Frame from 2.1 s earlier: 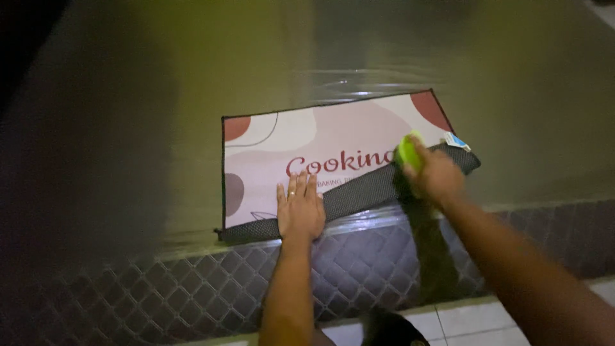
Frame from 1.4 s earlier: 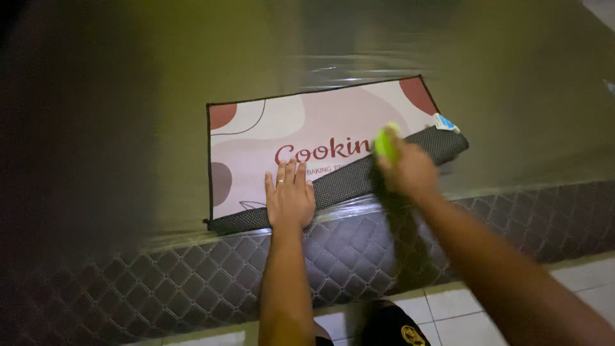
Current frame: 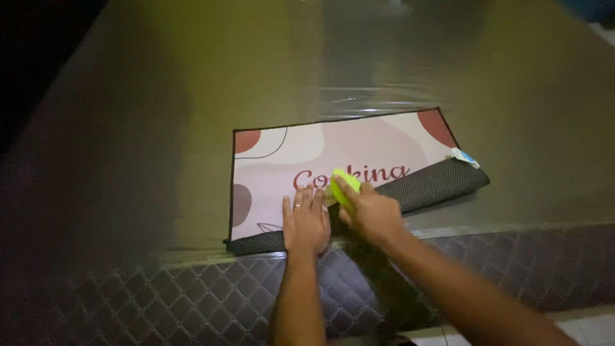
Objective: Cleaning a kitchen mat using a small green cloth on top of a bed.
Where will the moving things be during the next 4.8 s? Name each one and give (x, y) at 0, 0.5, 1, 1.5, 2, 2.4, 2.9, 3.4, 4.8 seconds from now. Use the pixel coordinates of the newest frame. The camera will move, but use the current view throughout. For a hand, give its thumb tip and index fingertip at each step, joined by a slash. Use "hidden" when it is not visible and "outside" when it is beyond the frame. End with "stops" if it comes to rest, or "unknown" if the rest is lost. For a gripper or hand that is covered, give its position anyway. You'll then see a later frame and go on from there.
small lime-green scrub brush: (344, 188) (446, 151) (365, 172) (380, 157) (435, 164) (346, 167) (456, 155) (345, 183) (366, 171)
right hand: (342, 214)/(336, 176) (428, 171)/(441, 141) (357, 195)/(364, 159) (371, 179)/(377, 147) (423, 179)/(436, 147) (342, 189)/(344, 154) (444, 169)/(460, 142) (340, 203)/(337, 168) (365, 192)/(366, 155)

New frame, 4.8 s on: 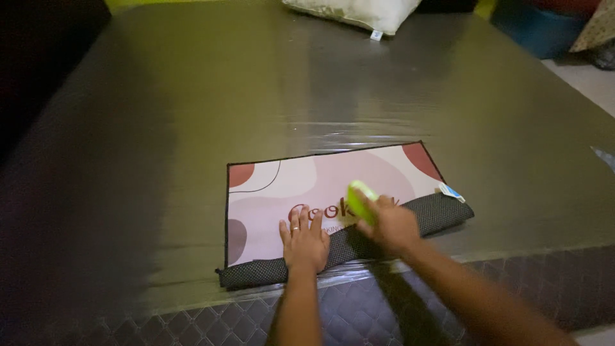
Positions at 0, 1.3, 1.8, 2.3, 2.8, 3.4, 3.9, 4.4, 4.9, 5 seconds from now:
pink Cooking kitchen mat with black backing: (338, 210) (339, 210) (338, 189) (348, 190) stops
small lime-green scrub brush: (361, 201) (407, 196) (391, 153) (336, 194) (376, 174) (385, 177) (324, 188) (374, 168) (362, 179) (394, 178)
left hand: (324, 231)/(317, 210) (324, 228)/(314, 207) (293, 198)/(284, 187) (315, 215)/(304, 201) (314, 219)/(303, 198) (306, 220)/(291, 198) stops
right hand: (361, 222)/(360, 186) (405, 213)/(408, 180) (386, 171)/(396, 137) (333, 213)/(333, 179) (366, 193)/(373, 162) (378, 192)/(385, 163) (318, 206)/(320, 173) (359, 181)/(372, 156) (358, 193)/(365, 165) (383, 185)/(395, 161)

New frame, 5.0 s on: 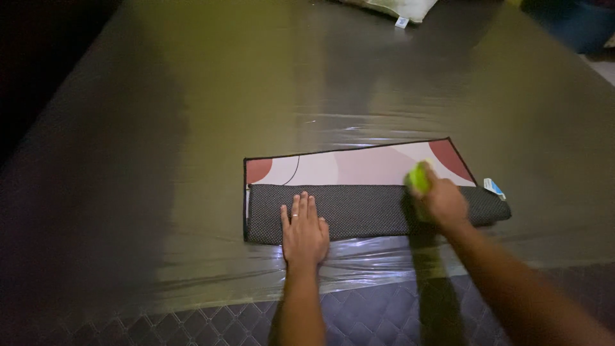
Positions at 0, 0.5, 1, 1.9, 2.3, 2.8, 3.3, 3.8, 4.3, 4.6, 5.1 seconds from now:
small lime-green scrub brush: (419, 180) (338, 192) (447, 170) (463, 158) (362, 167) (483, 155) (385, 186) (437, 173) (401, 193) (494, 190) (353, 194)
right hand: (407, 187)/(420, 162) (335, 210)/(335, 176) (428, 181)/(445, 157) (446, 174)/(455, 175) (361, 183)/(365, 154) (438, 173)/(445, 170) (381, 199)/(388, 171) (420, 186)/(437, 170) (398, 208)/(406, 179) (452, 194)/(464, 164) (350, 213)/(353, 181)

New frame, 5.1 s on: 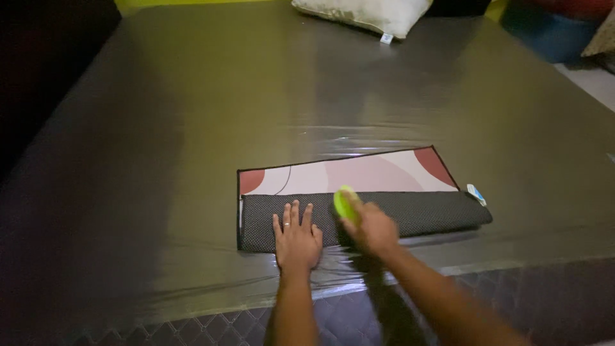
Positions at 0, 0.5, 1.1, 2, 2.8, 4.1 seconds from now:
pink Cooking kitchen mat with black backing: (356, 200) (355, 201) (354, 197) (360, 195) (328, 197) (384, 219)
small lime-green scrub brush: (346, 204) (455, 185) (338, 197) (356, 193) (409, 197) (390, 200)
left hand: (314, 227)/(307, 203) (315, 229)/(308, 205) (282, 226)/(264, 208) (283, 227)/(272, 211) (255, 231)/(241, 238) (365, 259)/(362, 238)
right hand: (344, 222)/(346, 191) (443, 196)/(459, 175) (336, 211)/(339, 184) (352, 206)/(360, 177) (403, 208)/(415, 180) (380, 213)/(393, 185)

